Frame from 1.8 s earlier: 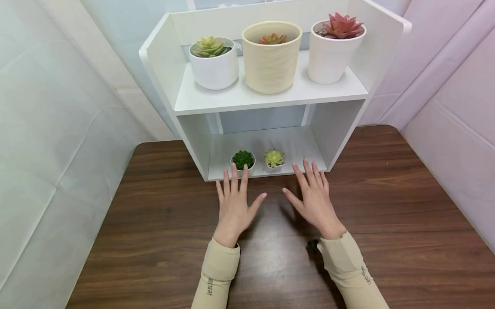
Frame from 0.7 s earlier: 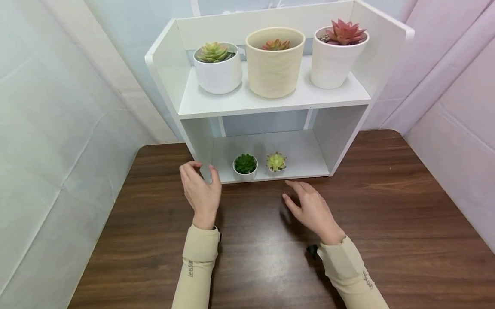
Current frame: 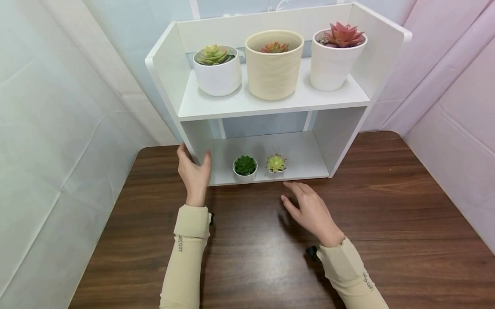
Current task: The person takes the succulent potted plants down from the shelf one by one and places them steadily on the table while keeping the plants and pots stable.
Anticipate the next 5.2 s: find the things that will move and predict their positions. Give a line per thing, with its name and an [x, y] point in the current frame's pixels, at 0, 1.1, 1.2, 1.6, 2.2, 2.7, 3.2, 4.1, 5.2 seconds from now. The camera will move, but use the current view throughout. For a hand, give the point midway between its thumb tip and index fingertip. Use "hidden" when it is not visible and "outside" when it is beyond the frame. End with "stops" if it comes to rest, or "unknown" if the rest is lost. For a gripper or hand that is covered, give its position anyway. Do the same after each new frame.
right hand: [287, 191] [278, 182] [277, 180] [273, 166] [265, 152] [252, 137] [238, 117] [227, 94] [223, 79]

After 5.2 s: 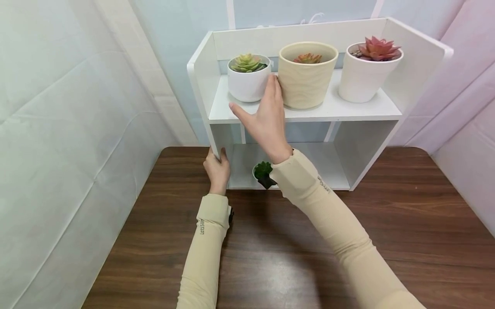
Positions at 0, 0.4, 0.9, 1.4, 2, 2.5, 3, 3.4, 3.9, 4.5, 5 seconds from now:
round white pot with yellow-green succulent: [250, 77] [250, 77] [250, 77] [249, 77] [249, 77] [249, 77] [247, 78] [245, 78] [243, 80] [243, 86] [244, 95]
right hand: [256, 85] [255, 81] [255, 76] [256, 75] [257, 74] [257, 74] [255, 75] [253, 75] [252, 78] [251, 85] [251, 95]

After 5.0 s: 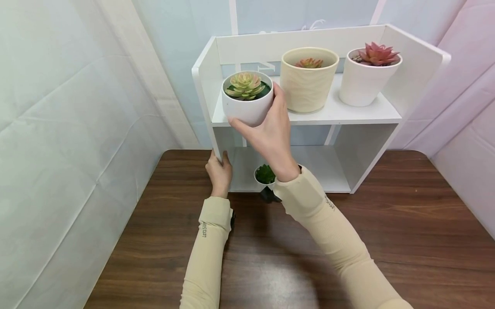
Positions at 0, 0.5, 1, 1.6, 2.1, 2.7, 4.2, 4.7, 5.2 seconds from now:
round white pot with yellow-green succulent: [247, 98] [248, 108] [252, 117] [253, 129] [253, 142] [253, 152] [253, 173] [253, 178] [252, 183]
right hand: [254, 98] [255, 108] [259, 119] [261, 132] [260, 145] [260, 156] [259, 178] [259, 182] [258, 188]

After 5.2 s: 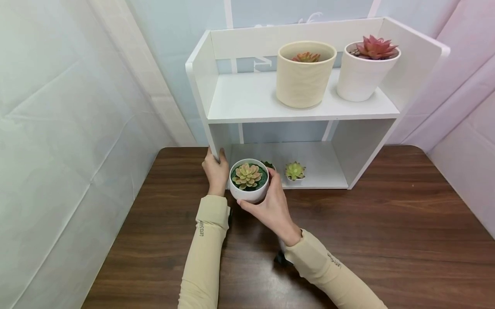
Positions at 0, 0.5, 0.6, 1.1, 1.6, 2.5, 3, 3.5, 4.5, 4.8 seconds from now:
round white pot with yellow-green succulent: [249, 180] [248, 185] [248, 187] [249, 192] [249, 197] [250, 200] stops
right hand: [256, 185] [255, 189] [255, 191] [257, 196] [258, 200] [258, 204] [258, 204] [258, 205] stops

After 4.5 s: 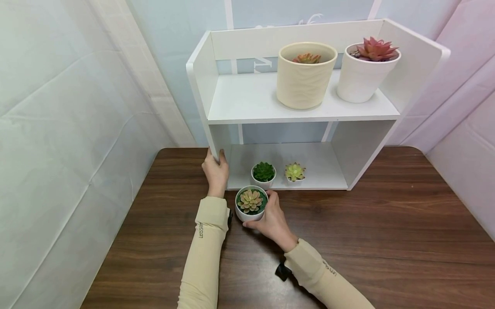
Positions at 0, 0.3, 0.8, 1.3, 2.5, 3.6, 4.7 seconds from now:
right hand: [258, 209] [259, 209] [259, 209] [259, 205] [275, 187] [294, 171] [304, 159]

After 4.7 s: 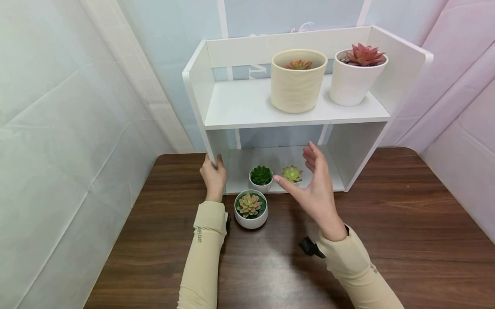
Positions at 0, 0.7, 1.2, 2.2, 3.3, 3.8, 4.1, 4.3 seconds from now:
right hand: [298, 161] [307, 151] [317, 141] [319, 116] [313, 97] [310, 81] [304, 77] [302, 78]

